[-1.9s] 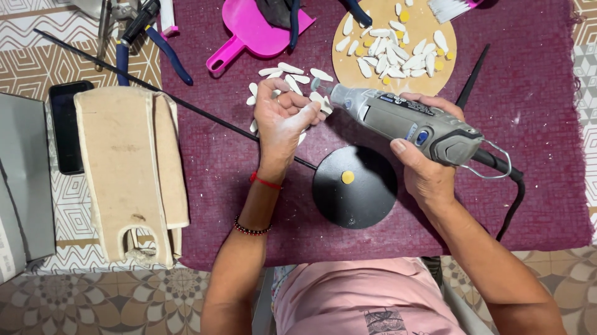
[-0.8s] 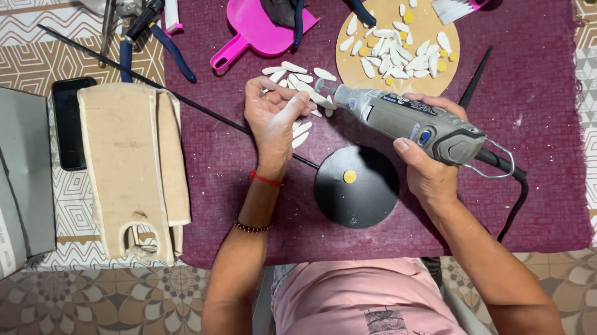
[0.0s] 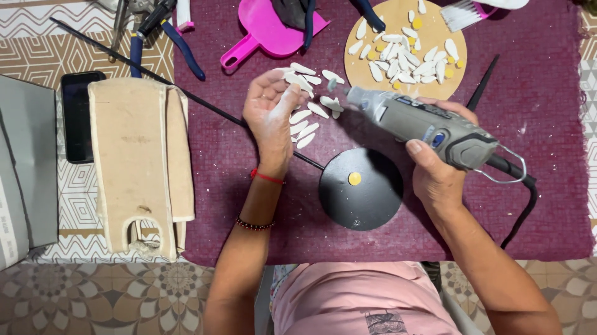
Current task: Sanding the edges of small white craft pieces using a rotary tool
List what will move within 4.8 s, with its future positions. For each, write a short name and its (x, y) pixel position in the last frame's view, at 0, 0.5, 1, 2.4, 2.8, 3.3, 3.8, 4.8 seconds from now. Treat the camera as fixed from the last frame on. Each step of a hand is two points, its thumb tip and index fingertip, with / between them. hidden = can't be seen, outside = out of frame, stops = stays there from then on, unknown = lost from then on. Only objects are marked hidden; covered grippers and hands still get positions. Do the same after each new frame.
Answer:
gray rotary tool: (423, 126) (439, 121) (424, 131) (418, 133) (437, 117) (472, 102) (448, 97) (414, 133)
white petal-shaped piece: (298, 82) (314, 84) (323, 89) (322, 92) (316, 88) (324, 94) (325, 93) (319, 96)
left hand: (297, 85)/(279, 75) (316, 92)/(313, 82) (325, 97)/(303, 93) (324, 95)/(309, 92) (314, 90)/(312, 79) (327, 98)/(319, 88) (330, 96)/(322, 98) (324, 97)/(317, 97)
right hand: (405, 142)/(445, 102) (427, 139)/(465, 102) (406, 151)/(448, 117) (402, 151)/(442, 117) (424, 131)/(463, 91) (489, 113)/(486, 70) (476, 93)/(451, 82) (387, 153)/(433, 114)

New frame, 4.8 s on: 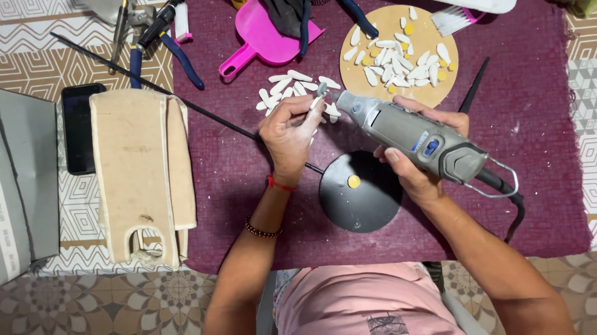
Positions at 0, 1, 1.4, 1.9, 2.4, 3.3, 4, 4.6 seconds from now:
gray rotary tool: (410, 133) (407, 140) (404, 140) (416, 129) (420, 128) (422, 122) stops
right hand: (385, 154)/(428, 115) (375, 165)/(418, 121) (371, 168)/(415, 125) (392, 146)/(433, 108) (400, 146)/(443, 110) (412, 138)/(438, 104) stops

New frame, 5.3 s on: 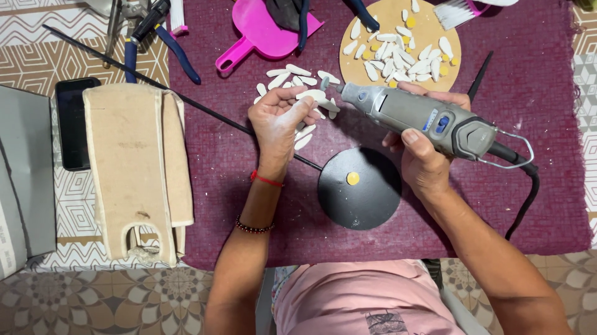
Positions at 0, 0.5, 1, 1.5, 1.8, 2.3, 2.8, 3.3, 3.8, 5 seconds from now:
gray rotary tool: (419, 117) (418, 117) (418, 117) (434, 110) (440, 106) (473, 26) (462, 13) (439, 82) (409, 125) (404, 124)
white petal-shaped piece: (311, 95) (311, 96) (310, 95) (304, 84) (324, 94) (315, 83) stops
white petal-shaped piece: hidden hidden hidden hidden hidden (376, 107) (359, 95) (305, 65) (300, 71) (309, 76)
left hand: (311, 97)/(306, 92) (312, 97)/(307, 92) (310, 97)/(305, 92) (301, 92)/(292, 87) (311, 94)/(309, 103) (297, 99)/(316, 92) (343, 106)/(344, 106) (302, 76)/(301, 62) (302, 80)/(299, 72) (308, 83)/(281, 79)
right hand: (408, 134)/(436, 101) (407, 134)/(435, 101) (407, 134)/(435, 101) (425, 126)/(450, 97) (434, 118)/(450, 86) (466, 39)/(488, 2) (453, 22)/(449, 6) (428, 95)/(460, 67) (379, 147)/(434, 110) (369, 141)/(415, 106)

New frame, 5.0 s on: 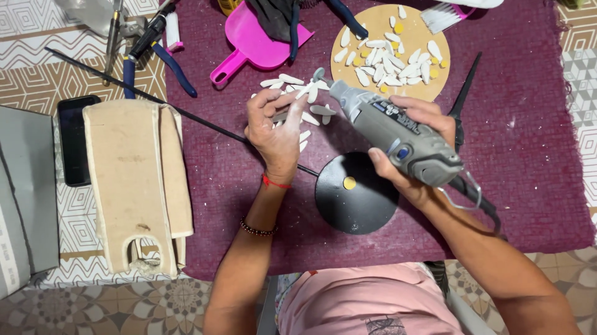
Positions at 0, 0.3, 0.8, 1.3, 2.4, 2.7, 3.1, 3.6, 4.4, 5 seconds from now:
right hand: (365, 149)/(407, 114) (367, 150)/(409, 113) (380, 142)/(422, 104) (376, 148)/(417, 109) (372, 148)/(417, 108) (373, 151)/(414, 111) (373, 148)/(414, 108) stops

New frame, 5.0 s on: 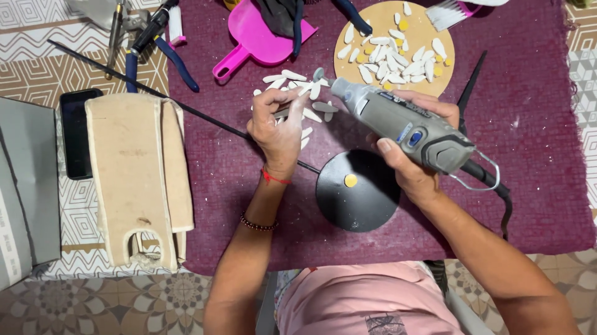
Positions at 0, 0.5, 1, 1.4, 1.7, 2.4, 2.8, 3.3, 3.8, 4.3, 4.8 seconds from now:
gray rotary tool: (403, 124) (415, 115) (400, 126) (396, 128) (394, 132) (410, 115) (411, 113) (435, 100) (417, 104) (407, 108) (404, 111)
white petal-shaped piece: (307, 88) (308, 85) (305, 87) (303, 89) (302, 90) (309, 85) (308, 84) (290, 76) (309, 82) stops
left hand: (306, 91)/(286, 98) (304, 92)/(279, 97) (304, 91)/(279, 96) (306, 90)/(281, 96) (305, 91)/(281, 97) (304, 91)/(282, 97) (303, 90)/(282, 97) (289, 88)/(270, 77) (305, 90)/(302, 89) (303, 92)/(305, 95) (303, 93)/(305, 93)
right hand: (376, 144)/(420, 106) (378, 137)/(427, 100) (369, 146)/(415, 107) (365, 152)/(411, 112) (368, 153)/(411, 113) (388, 128)/(430, 93) (390, 128)/(431, 92) (415, 115)/(459, 89) (403, 118)/(435, 91) (391, 124)/(425, 93) (388, 129)/(422, 95)

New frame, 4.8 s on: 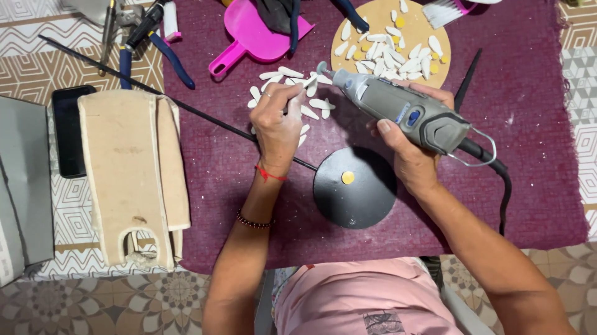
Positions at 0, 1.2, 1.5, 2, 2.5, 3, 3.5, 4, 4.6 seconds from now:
gray rotary tool: (401, 108) (422, 101) (416, 102) (401, 115) stops
white petal-shaped piece: (309, 81) (310, 84) (310, 90) (305, 92) stops
left hand: (300, 90)/(302, 90) (316, 94)/(300, 60) (318, 96)/(295, 72) (307, 93)/(279, 82) (308, 90)/(280, 82) (306, 91)/(282, 87) stops
right hand: (385, 126)/(419, 91) (413, 109)/(411, 102) (408, 113)/(430, 84) (389, 128)/(418, 90) (393, 126)/(424, 94) stops

